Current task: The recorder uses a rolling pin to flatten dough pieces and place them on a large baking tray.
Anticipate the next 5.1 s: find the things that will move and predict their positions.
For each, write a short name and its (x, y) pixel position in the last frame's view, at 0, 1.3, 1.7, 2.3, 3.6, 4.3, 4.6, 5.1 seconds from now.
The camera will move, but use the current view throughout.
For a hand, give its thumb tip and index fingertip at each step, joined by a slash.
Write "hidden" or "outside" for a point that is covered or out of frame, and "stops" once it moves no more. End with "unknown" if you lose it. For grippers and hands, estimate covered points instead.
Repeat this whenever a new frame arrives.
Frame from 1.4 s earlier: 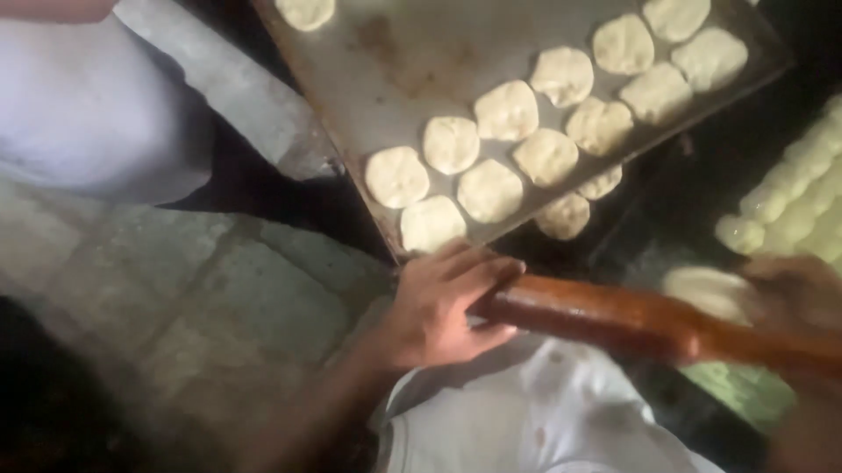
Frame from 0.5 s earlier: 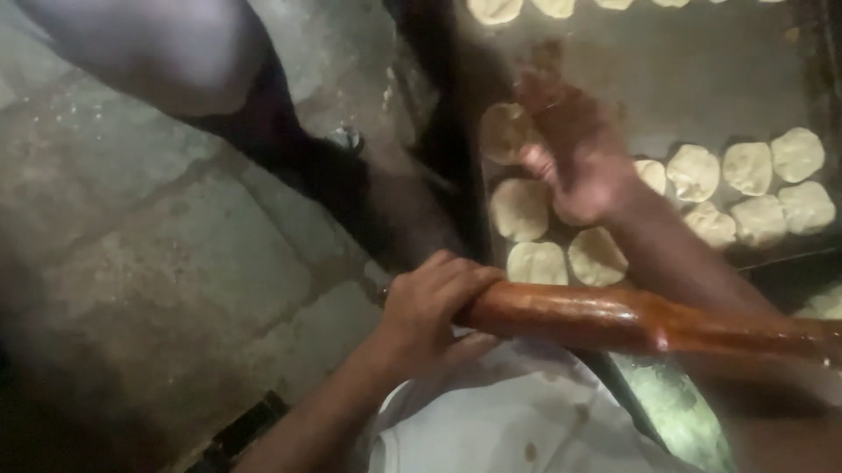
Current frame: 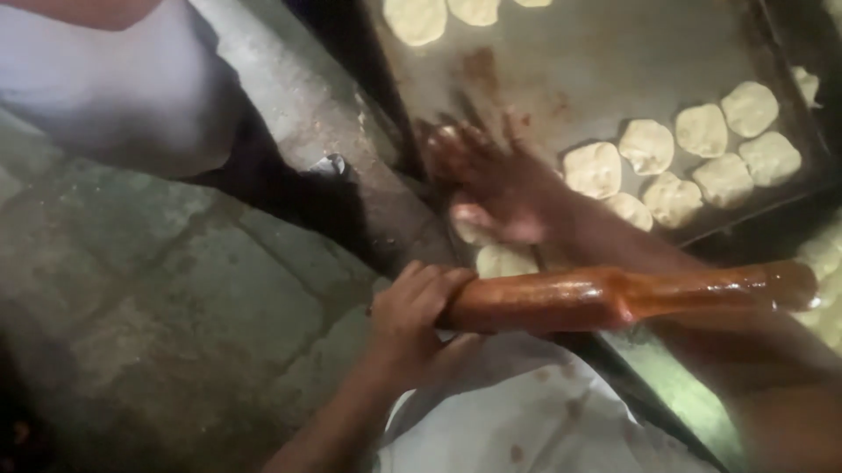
wooden rolling pin: (553, 301) (777, 373) (774, 389) (705, 412) (644, 332) (611, 289) (652, 286) (803, 417)
dough piece: hidden (779, 444) (764, 438) (758, 431) (569, 70) (540, 84) stops
dough piece: hidden (816, 399) (816, 399) (816, 399) (816, 399) (816, 399) (816, 399) (823, 470)
left hand: (480, 336)/(471, 272) (733, 389)/(747, 347) (730, 383)/(764, 353) (700, 402)/(727, 372) (548, 340)/(553, 278) (543, 311)/(538, 259) (607, 310)/(614, 264) (752, 418)/(775, 370)
right hand: (447, 216)/(426, 156) (743, 449)/(765, 431) (723, 447)/(725, 434) outside/(763, 472) (579, 107)/(574, 98) (768, 166)/(742, 153) (701, 388)/(704, 372) (781, 461)/(807, 442)

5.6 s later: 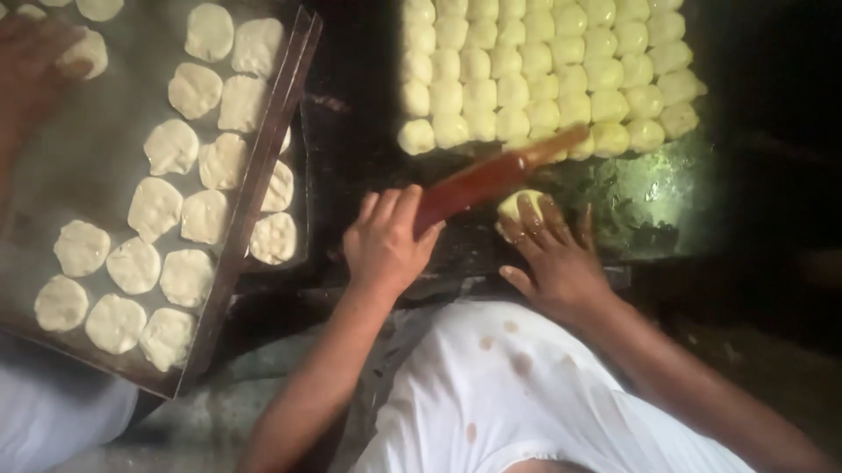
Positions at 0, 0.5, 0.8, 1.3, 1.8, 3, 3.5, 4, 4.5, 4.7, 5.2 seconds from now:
wooden rolling pin: (463, 189) (493, 206) (470, 265) (244, 335) (116, 408) (355, 235) (494, 217) (517, 213) (383, 300) (281, 325) (130, 415)
dough piece: (522, 210) (516, 220) (516, 220) (495, 209) (83, 202) (127, 184) stops
dough piece: hidden hidden hidden hidden hidden (445, 233) (546, 213) (546, 213) (506, 215) (440, 178) (30, 188)
left hand: (438, 231)/(415, 191) (467, 223)/(451, 181) (428, 279)/(436, 239) (224, 366)/(170, 333) (128, 440)/(64, 425) (340, 287)/(293, 253) (461, 242)/(453, 194) (483, 229)/(482, 180) (338, 338)/(326, 283) (252, 363)/(208, 323) (138, 457)/(69, 445)
right hand: (513, 265)/(516, 216) (610, 168)/(610, 170) (554, 209)/(551, 201) (491, 188)/(489, 182) (105, 233)/(86, 220) (560, 220)/(551, 174) (598, 237)/(603, 239) (646, 187)/(648, 181) (564, 209)/(571, 193) (526, 149)/(530, 135) (80, 183)/(87, 182)

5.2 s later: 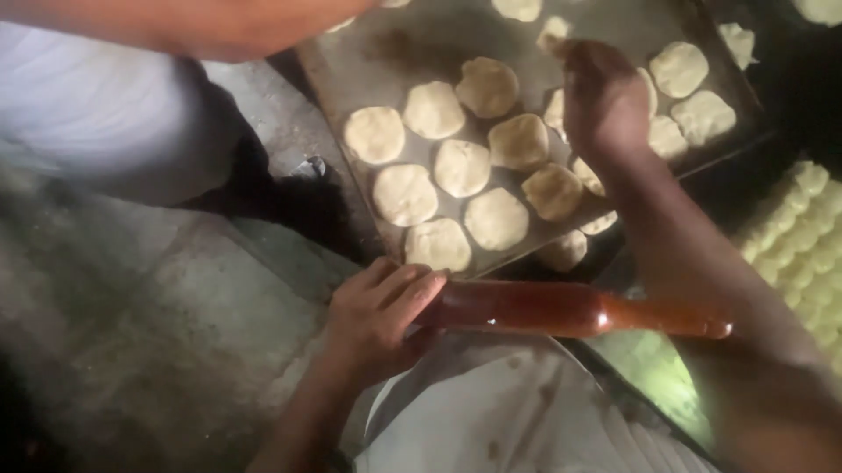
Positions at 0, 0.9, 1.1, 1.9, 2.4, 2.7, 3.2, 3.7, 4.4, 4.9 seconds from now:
wooden rolling pin: (513, 307) (690, 320) (771, 373) (773, 426) (738, 418) (755, 441) (639, 334) (550, 295) (744, 357) (837, 396)
dough piece: (555, 35) (601, 59) stops
dough piece: hidden (792, 403) outside (769, 421) (769, 421) (755, 424) (678, 201) (659, 43) stops
left hand: (441, 323)/(445, 274) (633, 337)/(642, 283) (705, 385)/(728, 329) (742, 420)/(791, 392) (713, 414)/(766, 396) (690, 412)/(761, 397) (558, 334)/(588, 282) (480, 304)/(480, 257) (684, 364)/(718, 312) (766, 392)/(803, 357)
right hand: (573, 69)/(565, 68) (802, 421)/(818, 395) outside outside outside (779, 435)/(800, 432) (737, 195)/(745, 179) (764, 74)/(746, 56) (841, 397)/outside (757, 461)/(818, 435)

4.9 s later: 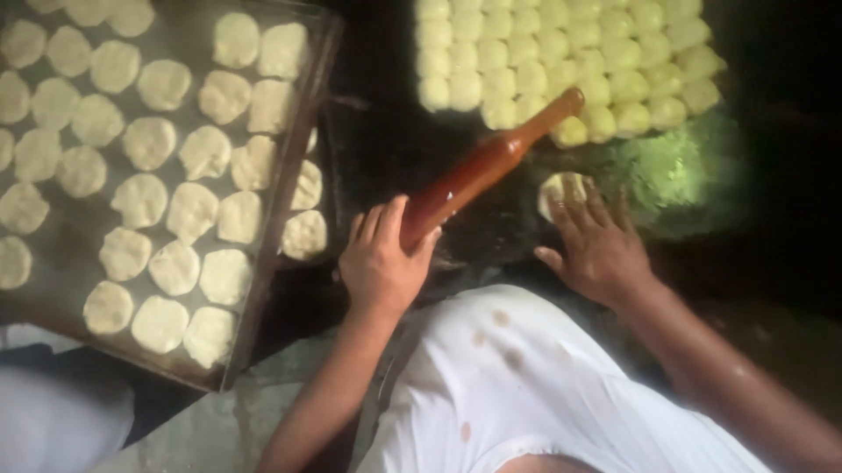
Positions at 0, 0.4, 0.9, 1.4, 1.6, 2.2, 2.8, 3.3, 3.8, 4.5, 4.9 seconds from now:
wooden rolling pin: (460, 187) (520, 223) (516, 230) (357, 313) (256, 333) (151, 370) (276, 285) (423, 206) (519, 216) (481, 256) (312, 336)
dough piece: (563, 196) (552, 201) (552, 201) (551, 221) (399, 179) hidden hidden (174, 39) stops
dough piece: hidden hidden hidden hidden hidden hidden (463, 130) (543, 198) (544, 195) (547, 199) (526, 192)
left hand: (430, 235)/(400, 199) (484, 242)/(481, 191) (483, 254)/(488, 209) (324, 345)/(293, 301) (240, 370)/(185, 336) (148, 409)/(90, 397) (258, 324)/(203, 292) (397, 250)/(362, 214) (486, 235)/(475, 191) (444, 280)/(452, 232) (295, 373)/(243, 342)
right hand: (541, 248)/(549, 185) (630, 194)/(631, 195) (622, 215)/(619, 206) (537, 208)/(539, 194) (370, 159)/(375, 149) (245, 36)/(225, 39) (480, 144)/(468, 121) (550, 231)/(542, 183) (629, 183)/(630, 189) (560, 189)/(568, 171) (548, 162)/(533, 162)

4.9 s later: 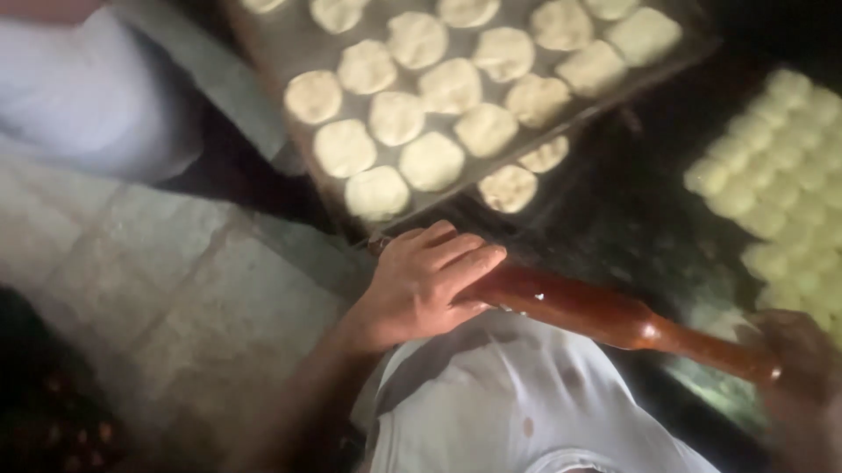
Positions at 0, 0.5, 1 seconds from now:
wooden rolling pin: (559, 302) (358, 288) (345, 250)
dough piece: (737, 335) (252, 69) (232, 73)
left hand: (486, 304)/(500, 251) (317, 333)/(296, 273) (320, 308)/(326, 258)
right hand: (765, 329)/(746, 314) (291, 81)/(287, 58) (496, 69)/(491, 57)

